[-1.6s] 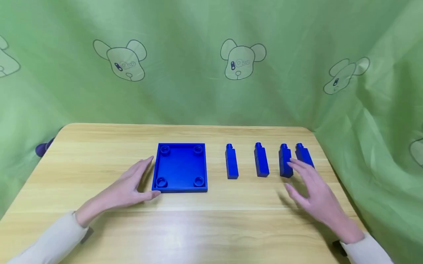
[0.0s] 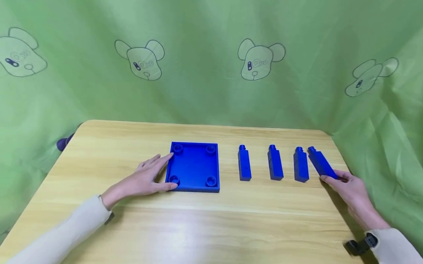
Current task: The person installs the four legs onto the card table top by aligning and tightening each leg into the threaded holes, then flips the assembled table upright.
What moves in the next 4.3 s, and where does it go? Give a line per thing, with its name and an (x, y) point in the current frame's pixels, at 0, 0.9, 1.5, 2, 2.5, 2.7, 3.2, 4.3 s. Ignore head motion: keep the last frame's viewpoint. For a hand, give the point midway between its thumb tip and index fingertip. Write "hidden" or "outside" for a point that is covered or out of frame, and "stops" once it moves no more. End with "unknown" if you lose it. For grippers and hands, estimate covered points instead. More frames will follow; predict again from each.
blue table leg: (322, 164) (328, 163) (341, 162) (342, 161) (311, 156) (301, 155) (264, 145) (208, 138)
right hand: (335, 174) (343, 170) (358, 164) (357, 158) (327, 153) (315, 151) (278, 140) (221, 131)

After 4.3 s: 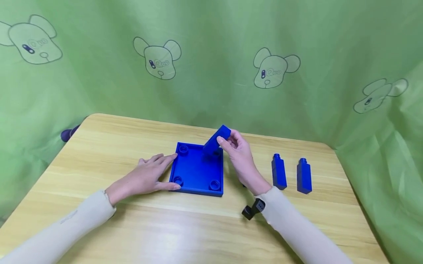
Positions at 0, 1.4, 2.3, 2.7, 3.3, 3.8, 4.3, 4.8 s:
blue table leg: (217, 141) (184, 139) stops
right hand: (229, 135) (196, 133) (194, 135) (197, 134) (195, 133) (195, 137) stops

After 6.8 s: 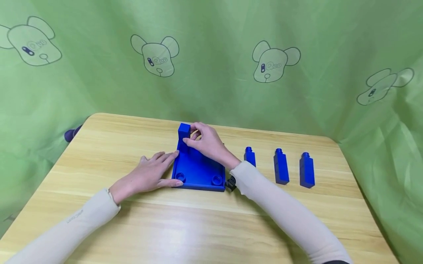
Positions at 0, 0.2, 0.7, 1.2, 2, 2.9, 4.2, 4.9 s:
right hand: (196, 136) (195, 134) (194, 135) (194, 135) (207, 133) (243, 147) (315, 165) (321, 176)

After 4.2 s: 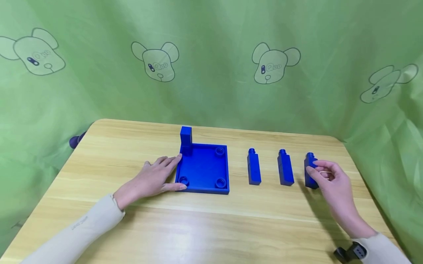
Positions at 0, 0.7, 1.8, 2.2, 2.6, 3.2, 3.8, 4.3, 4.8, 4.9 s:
blue table leg: (311, 170) (313, 170) (334, 171) (341, 172) (323, 169) (288, 158) (264, 148) (247, 144) (237, 141) (234, 140)
right hand: (318, 165) (326, 176) (349, 169) (361, 166) (341, 163) (303, 154) (279, 143) (262, 137) (251, 135) (248, 134)

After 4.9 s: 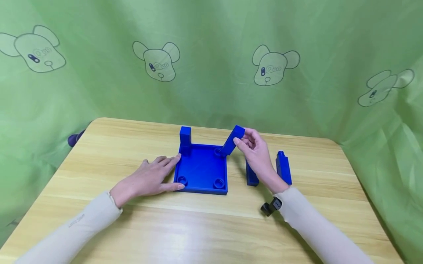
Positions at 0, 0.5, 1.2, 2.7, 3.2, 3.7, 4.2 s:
blue table leg: (233, 141) (226, 139) (221, 141) stops
right hand: (247, 135) (240, 133) (234, 137) (232, 140) stops

